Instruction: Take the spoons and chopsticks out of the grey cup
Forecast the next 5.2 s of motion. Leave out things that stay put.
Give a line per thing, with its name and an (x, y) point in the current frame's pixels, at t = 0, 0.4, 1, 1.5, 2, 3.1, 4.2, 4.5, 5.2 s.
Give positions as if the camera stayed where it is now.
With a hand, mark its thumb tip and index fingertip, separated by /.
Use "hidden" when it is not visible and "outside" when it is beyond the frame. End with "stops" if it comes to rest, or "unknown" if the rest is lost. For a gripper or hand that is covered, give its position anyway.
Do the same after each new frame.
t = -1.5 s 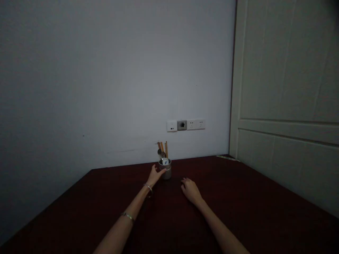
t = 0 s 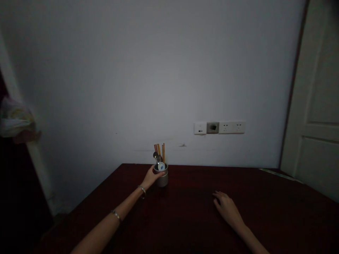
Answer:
grey cup: (162, 176) (136, 184) (132, 188) (133, 187) hidden (133, 187) stops
long thin metal spoon: hidden hidden hidden hidden hidden (118, 151) (119, 174) (134, 176) (149, 165)
white ceramic soup spoon: (162, 167) (137, 173) (133, 178) stops
left hand: (164, 173)/(161, 166) (139, 180)/(136, 173) (135, 184)/(132, 176) (134, 186)/(132, 173) (125, 170)/(124, 169) (111, 143)/(113, 144) (115, 159)/(117, 161) (128, 159)/(130, 162) (132, 164)/(133, 166)
right hand: (217, 199)/(213, 194) (190, 188)/(189, 179) (140, 193)/(144, 176) (133, 197)/(141, 175) unknown

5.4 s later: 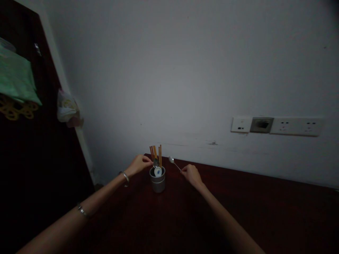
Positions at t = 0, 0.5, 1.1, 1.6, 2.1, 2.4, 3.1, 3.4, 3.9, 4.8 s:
long thin metal spoon: (177, 166) (173, 169) (173, 171) (173, 172) stops
metal teaspoon: hidden hidden hidden (156, 164) (156, 165) (154, 161) (133, 166) (136, 180) (139, 183) (139, 183)
left hand: (153, 162)/(153, 165) (151, 165)/(150, 168) (153, 167)/(153, 169) (153, 162)/(153, 162) (154, 162)/(153, 165) (151, 156)/(151, 158) (132, 155)/(131, 157) (137, 170)/(134, 172) (142, 173)/(139, 175) (134, 174)/(135, 175)
right hand: (182, 172)/(181, 172) (177, 172)/(177, 173) (176, 174)/(176, 175) (176, 176)/(177, 176) (188, 182)/(187, 182) (193, 185)/(191, 186) (196, 189)/(192, 185) (195, 188)/(192, 185) (196, 189)/(192, 185) (160, 163)/(158, 162)

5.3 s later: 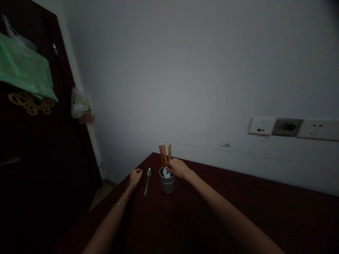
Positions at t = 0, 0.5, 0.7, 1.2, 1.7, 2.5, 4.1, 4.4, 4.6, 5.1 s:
white ceramic soup spoon: (167, 172) (168, 163) (171, 149) (189, 168) (177, 215) (129, 227) (123, 219) stops
left hand: (142, 171)/(143, 172) (143, 171)/(144, 172) (142, 172)/(144, 173) (143, 155)/(143, 161) (177, 231)/(172, 231) (134, 226)/(121, 240) (126, 217)/(125, 230) (128, 207)/(118, 220) (132, 183)/(129, 191) (162, 159)/(159, 158)
right hand: (167, 168)/(168, 169) (169, 153)/(169, 154) (175, 139)/(174, 140) (196, 159)/(194, 160) (183, 198)/(182, 199) (153, 211)/(153, 217) (157, 221)/(154, 222) stops

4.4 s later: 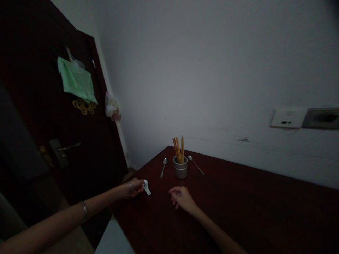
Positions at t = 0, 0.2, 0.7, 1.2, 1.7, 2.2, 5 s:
reddish-brown chopstick: hidden hidden hidden hidden (169, 142) (161, 155) (129, 207)
reddish-brown chopstick: hidden hidden hidden hidden (170, 143) (164, 156) (164, 191)
left hand: (148, 182)/(142, 189) (151, 165)/(149, 170) (175, 149)/(173, 148) (180, 149)/(178, 151) (169, 137)/(168, 137) (161, 140)/(160, 141) (181, 150)/(179, 148)
right hand: (170, 193)/(168, 194) (170, 193)/(168, 194) (170, 193)/(168, 193) (169, 192)/(168, 193) (170, 192)/(168, 193) (172, 161)/(169, 159) (209, 181)/(209, 188)

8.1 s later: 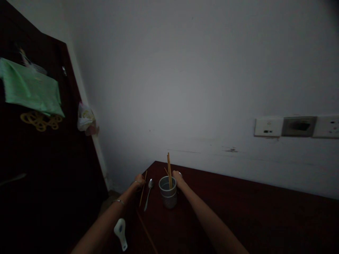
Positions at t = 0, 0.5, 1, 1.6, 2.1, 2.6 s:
light wooden chopstick: (169, 171) (169, 171) (169, 171) (168, 168) (157, 155) (156, 202)
light wooden chopstick: (171, 170) (171, 170) (171, 170) (169, 167) (185, 147) (211, 200)
right hand: (171, 177)/(172, 178) (172, 177)/(172, 176) (171, 160)/(169, 161) (167, 162)/(167, 162) (185, 138)/(185, 138) (204, 185)/(205, 183)

